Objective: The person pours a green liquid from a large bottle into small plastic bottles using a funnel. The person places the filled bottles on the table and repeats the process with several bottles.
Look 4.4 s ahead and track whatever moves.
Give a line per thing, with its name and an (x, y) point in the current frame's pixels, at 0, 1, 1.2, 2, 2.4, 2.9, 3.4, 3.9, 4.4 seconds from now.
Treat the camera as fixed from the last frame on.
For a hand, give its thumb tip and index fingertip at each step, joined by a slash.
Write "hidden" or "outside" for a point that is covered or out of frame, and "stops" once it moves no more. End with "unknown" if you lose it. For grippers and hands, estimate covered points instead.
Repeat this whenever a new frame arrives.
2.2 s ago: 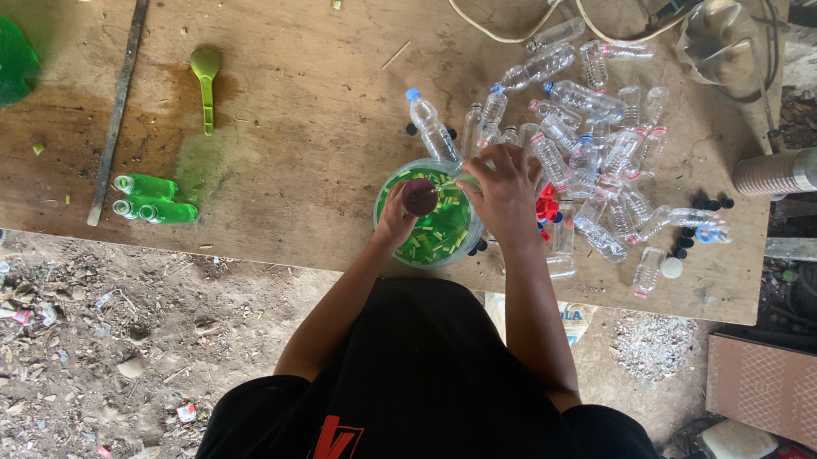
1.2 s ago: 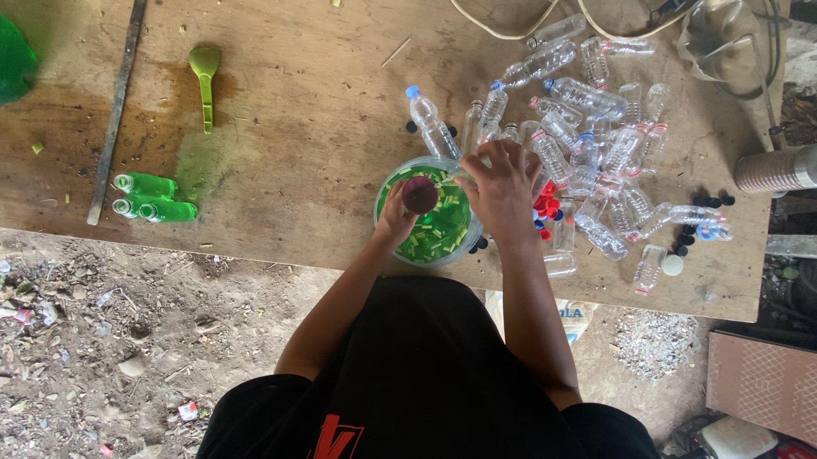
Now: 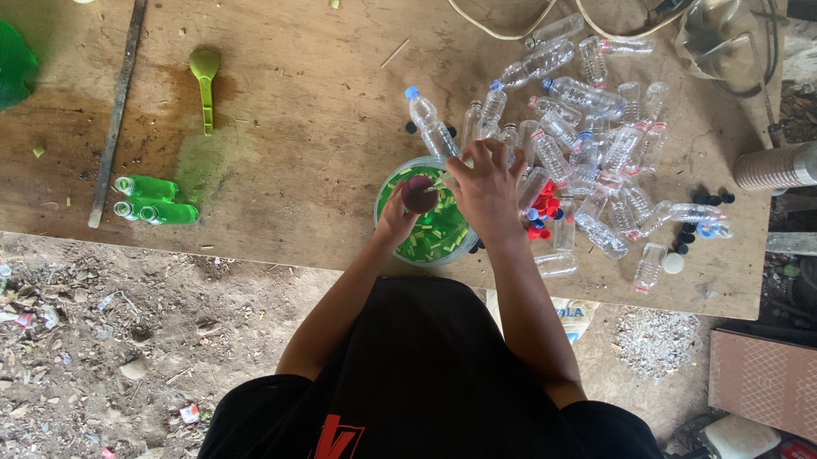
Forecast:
clear plastic cup: (456, 175) (456, 176) (451, 188) (424, 219) (440, 200) (449, 174) (440, 177) stops
right hand: (446, 185)/(450, 169) (445, 179)/(470, 165) (435, 201)/(457, 183) (421, 230)/(435, 202) (427, 213)/(443, 192) (446, 175)/(455, 159) (443, 182)/(437, 175) (450, 188)/(436, 179) (449, 190)/(437, 177)

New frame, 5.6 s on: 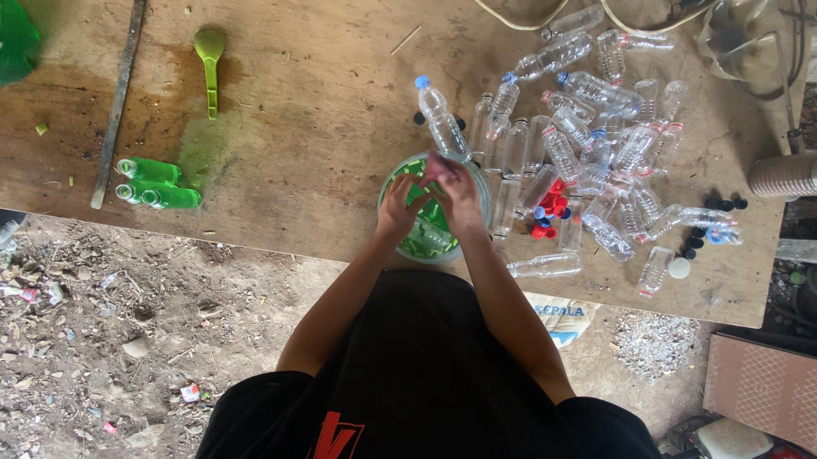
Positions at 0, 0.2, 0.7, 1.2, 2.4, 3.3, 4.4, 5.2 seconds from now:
purple funnel: (435, 168) (443, 183) (443, 196) (437, 202) (432, 175) (438, 178) hidden (420, 191)
small clear plastic bottle: (414, 193) (415, 193) (413, 190) (411, 192) (410, 189) (410, 189) (369, 175) (189, 217)
left hand: (428, 195)/(420, 181) (429, 195)/(421, 182) (428, 191)/(418, 179) (426, 190)/(418, 179) (424, 191)/(415, 178) (426, 191)/(416, 179) (388, 177)/(372, 158) (201, 224)/(180, 219)
right hand: (445, 178)/(446, 161) (459, 173)/(442, 188) (451, 192)/(447, 198) (436, 213)/(449, 191) (440, 185)/(443, 173) (449, 175)/(465, 156) (376, 190)/(375, 155) (195, 229)/(176, 204)

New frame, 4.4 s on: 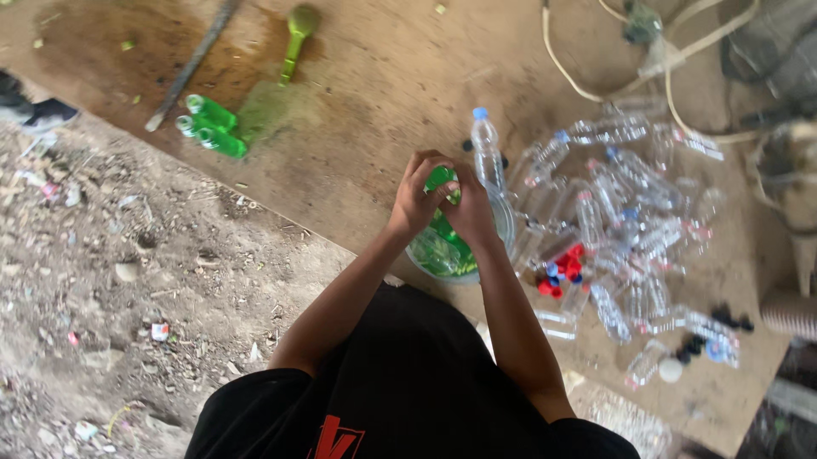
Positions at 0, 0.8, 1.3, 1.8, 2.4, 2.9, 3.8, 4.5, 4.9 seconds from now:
small clear plastic bottle: (439, 180) (258, 169) (251, 143) (250, 136) (235, 138) stops
small clear plastic bottle: (529, 250) (529, 250) (529, 250) (529, 250) (529, 250) (529, 250) (529, 250) (547, 249) (549, 244)
left hand: (458, 187)/(448, 165) (262, 178)/(244, 168) (264, 161)/(254, 155) (260, 150)/(248, 139) (277, 143)/(275, 127) (409, 168)/(419, 159) (553, 289)/(564, 284) (542, 267)/(532, 233) (545, 264)/(526, 230)
right hand: (437, 196)/(448, 163) (256, 181)/(248, 153) (253, 151)/(245, 127) (250, 144)/(243, 121) (268, 125)/(264, 101) (411, 169)/(420, 156) (575, 303)/(586, 297) (541, 268)/(541, 264) (552, 262)/(549, 258)

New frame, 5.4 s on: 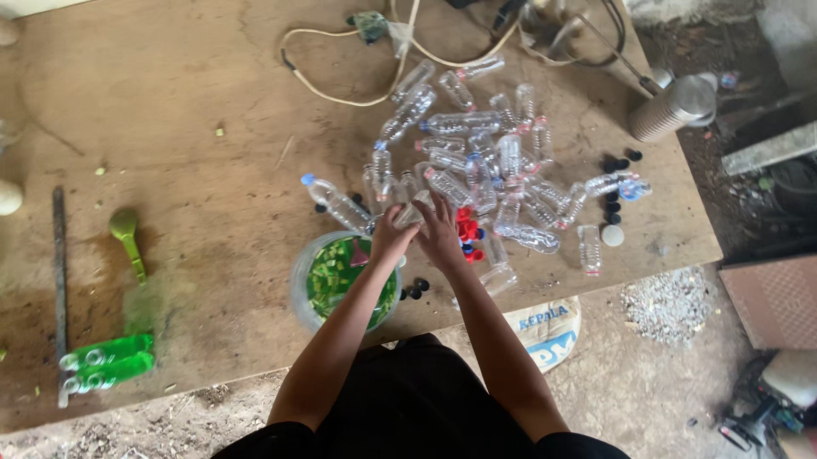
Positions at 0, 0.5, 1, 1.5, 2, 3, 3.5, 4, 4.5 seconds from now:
purple funnel: (359, 254) (359, 254) (359, 254) (354, 240) (354, 240) (310, 254) (299, 261) stops
clear plastic cup: (347, 297) (347, 297) (347, 297) (347, 297) (347, 297) (347, 297) (348, 285) (350, 274) (355, 275)
small clear plastic bottle: (411, 212) (293, 252) (257, 272) (258, 271) (283, 262) (287, 275) hidden hidden hidden
left hand: (421, 221)/(405, 198) (307, 257)/(283, 231) (282, 274)/(271, 256) (290, 276)/(275, 252) (311, 269)/(301, 245) (324, 269)/(308, 247) (313, 270)/(300, 254) stops
right hand: (416, 233)/(416, 203) (334, 263)/(332, 239) (351, 319)/(341, 283) (358, 262)/(345, 252) (349, 258)/(348, 247) (312, 236)/(316, 240) (328, 274)/(320, 253) (355, 289)/(353, 257) (362, 286)/(360, 262)

